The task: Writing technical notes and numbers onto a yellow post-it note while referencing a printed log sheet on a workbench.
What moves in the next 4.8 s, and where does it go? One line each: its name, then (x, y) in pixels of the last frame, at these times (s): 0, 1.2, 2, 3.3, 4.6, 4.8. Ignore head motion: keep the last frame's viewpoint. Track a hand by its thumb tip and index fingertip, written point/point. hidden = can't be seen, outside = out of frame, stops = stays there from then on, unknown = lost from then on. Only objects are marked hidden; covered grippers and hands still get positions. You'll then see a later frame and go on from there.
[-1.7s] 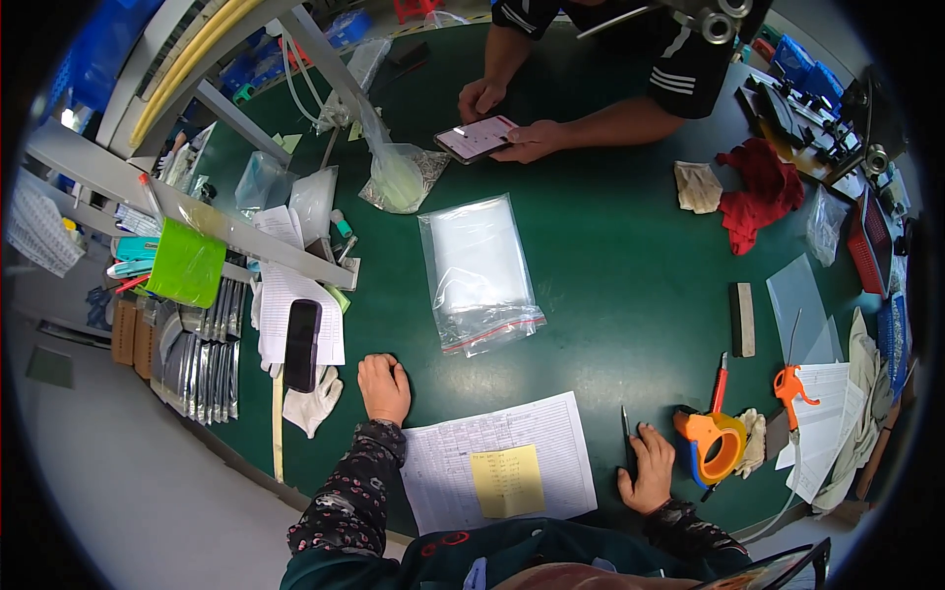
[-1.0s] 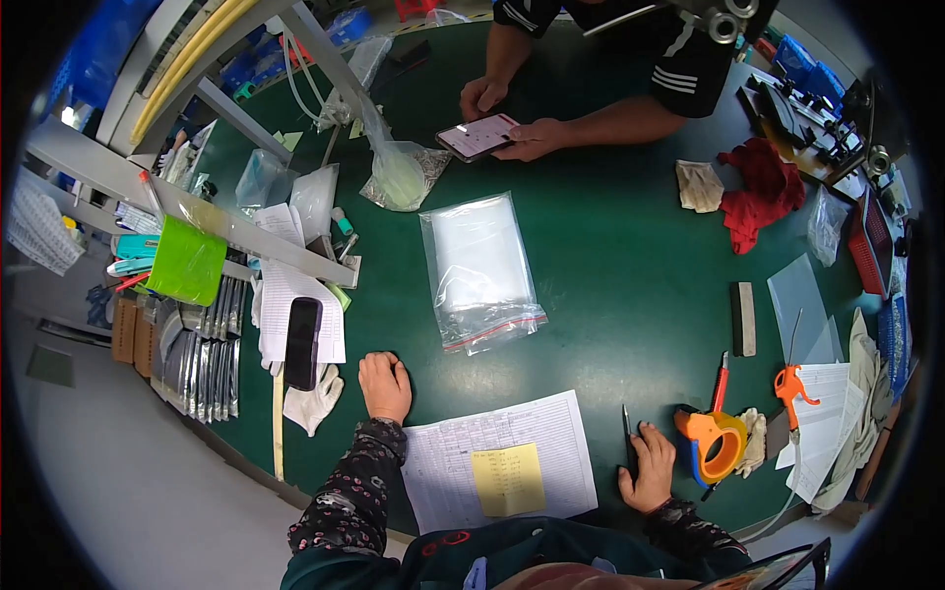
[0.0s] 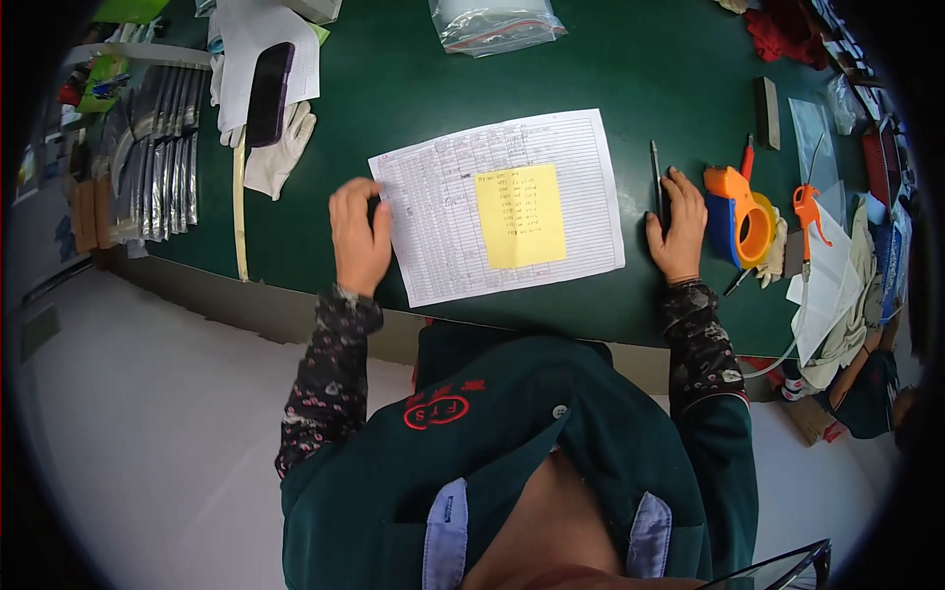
ballpoint pen with blue end: (659, 189) (659, 189) (659, 189) (659, 189) (701, 241) (700, 245)
left hand: (389, 206)/(379, 190) (461, 202)/(461, 162) (401, 83)/(382, 57) (494, 300)/(505, 277) (556, 281)/(551, 233) (557, 285)/(554, 235)
right hand: (655, 216)/(667, 180) (641, 225)/(654, 191) (641, 245)/(655, 210) (657, 200)/(674, 166) (708, 192)/(711, 185) (708, 198)/(706, 185)

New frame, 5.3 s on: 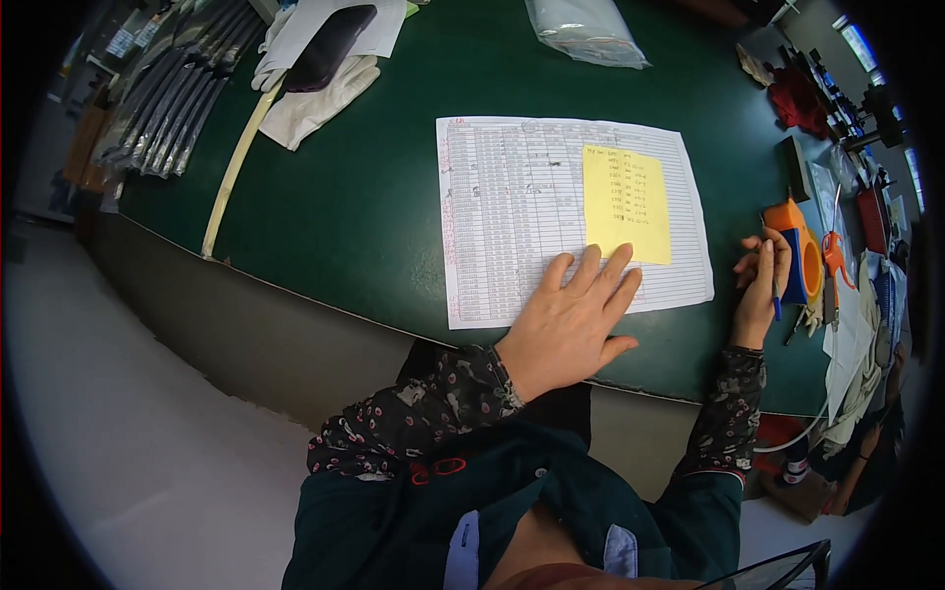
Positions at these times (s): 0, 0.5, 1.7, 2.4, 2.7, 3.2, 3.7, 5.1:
ballpoint pen with blue end: (774, 280) (774, 280) (773, 278) (766, 268) (681, 161) (704, 240) (696, 117) (698, 236)
right hand: (769, 241)/(763, 229) (769, 243)/(762, 231) (769, 244)/(759, 231) (758, 231)/(746, 212) (538, 120)/(517, 96) (677, 181)/(642, 211) (522, 104)/(512, 89) (641, 219)/(643, 217)

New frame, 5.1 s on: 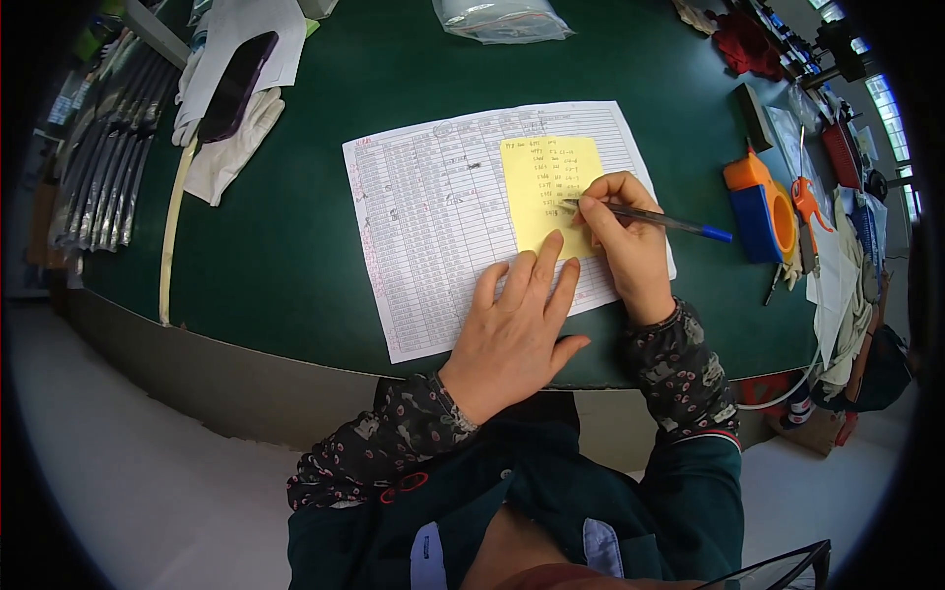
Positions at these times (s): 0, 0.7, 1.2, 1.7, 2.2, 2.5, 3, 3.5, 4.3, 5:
right hand: (583, 204)/(585, 201) (583, 205)/(590, 210) (591, 201)/(601, 209) (593, 206)/(603, 216) (592, 203)/(600, 211) (592, 202)/(600, 210) (592, 209)/(601, 216) (583, 206)/(591, 212) (587, 204)/(592, 209) (586, 196)/(593, 200)

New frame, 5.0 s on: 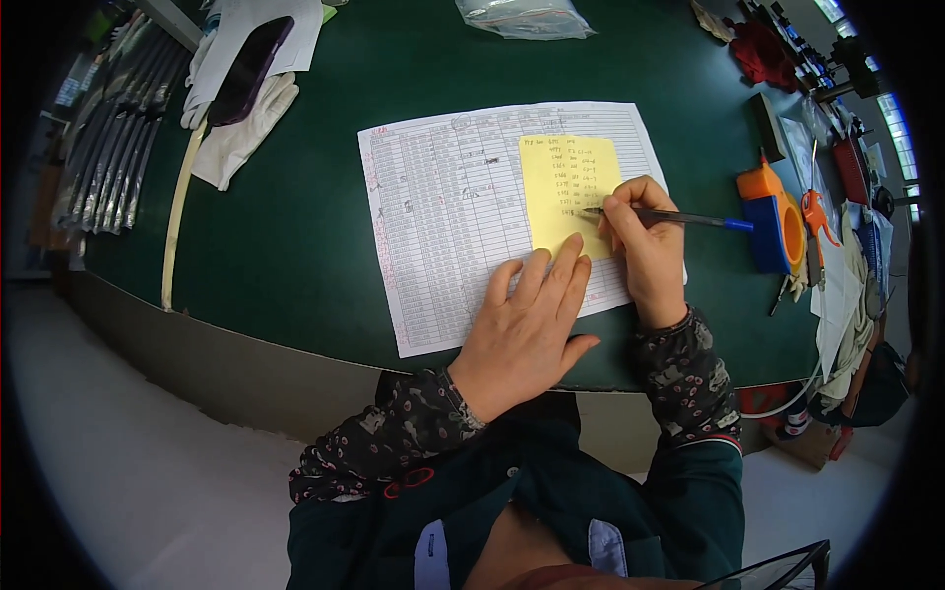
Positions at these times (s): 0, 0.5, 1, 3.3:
ballpoint pen with blue end: (667, 217) (665, 223) (658, 198) (676, 218)
right hand: (604, 204)/(611, 208) (620, 192)/(613, 197) (618, 175)/(607, 180) (638, 187)/(622, 196)

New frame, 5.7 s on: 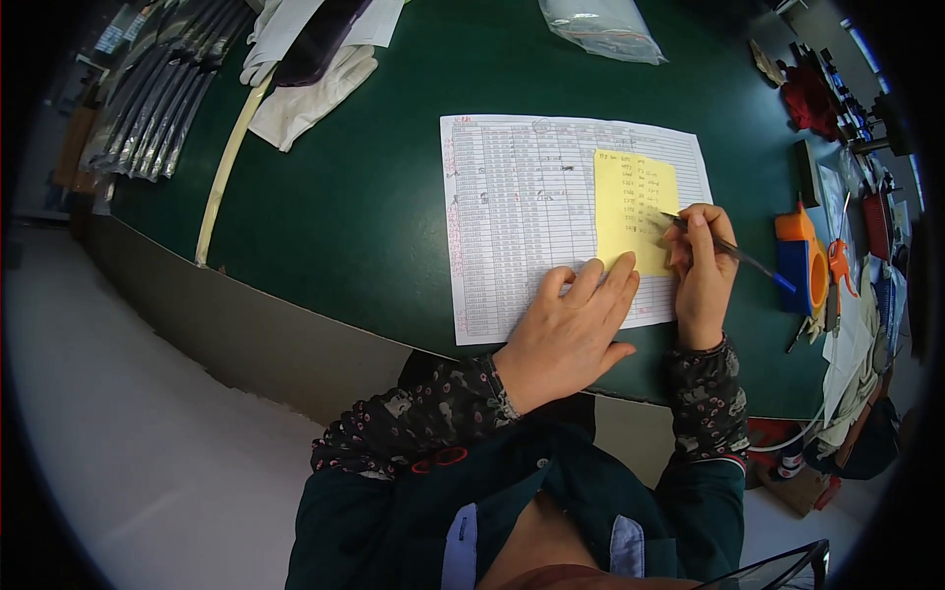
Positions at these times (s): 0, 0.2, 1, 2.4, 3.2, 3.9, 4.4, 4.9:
ballpoint pen with blue end: (728, 248) (720, 246) (706, 247) (701, 243) (715, 249) (712, 244) stops
right hand: (693, 212)/(680, 216) (681, 213)/(675, 217) (640, 232)/(652, 243) (641, 231)/(651, 242) (653, 235)/(661, 242) stops

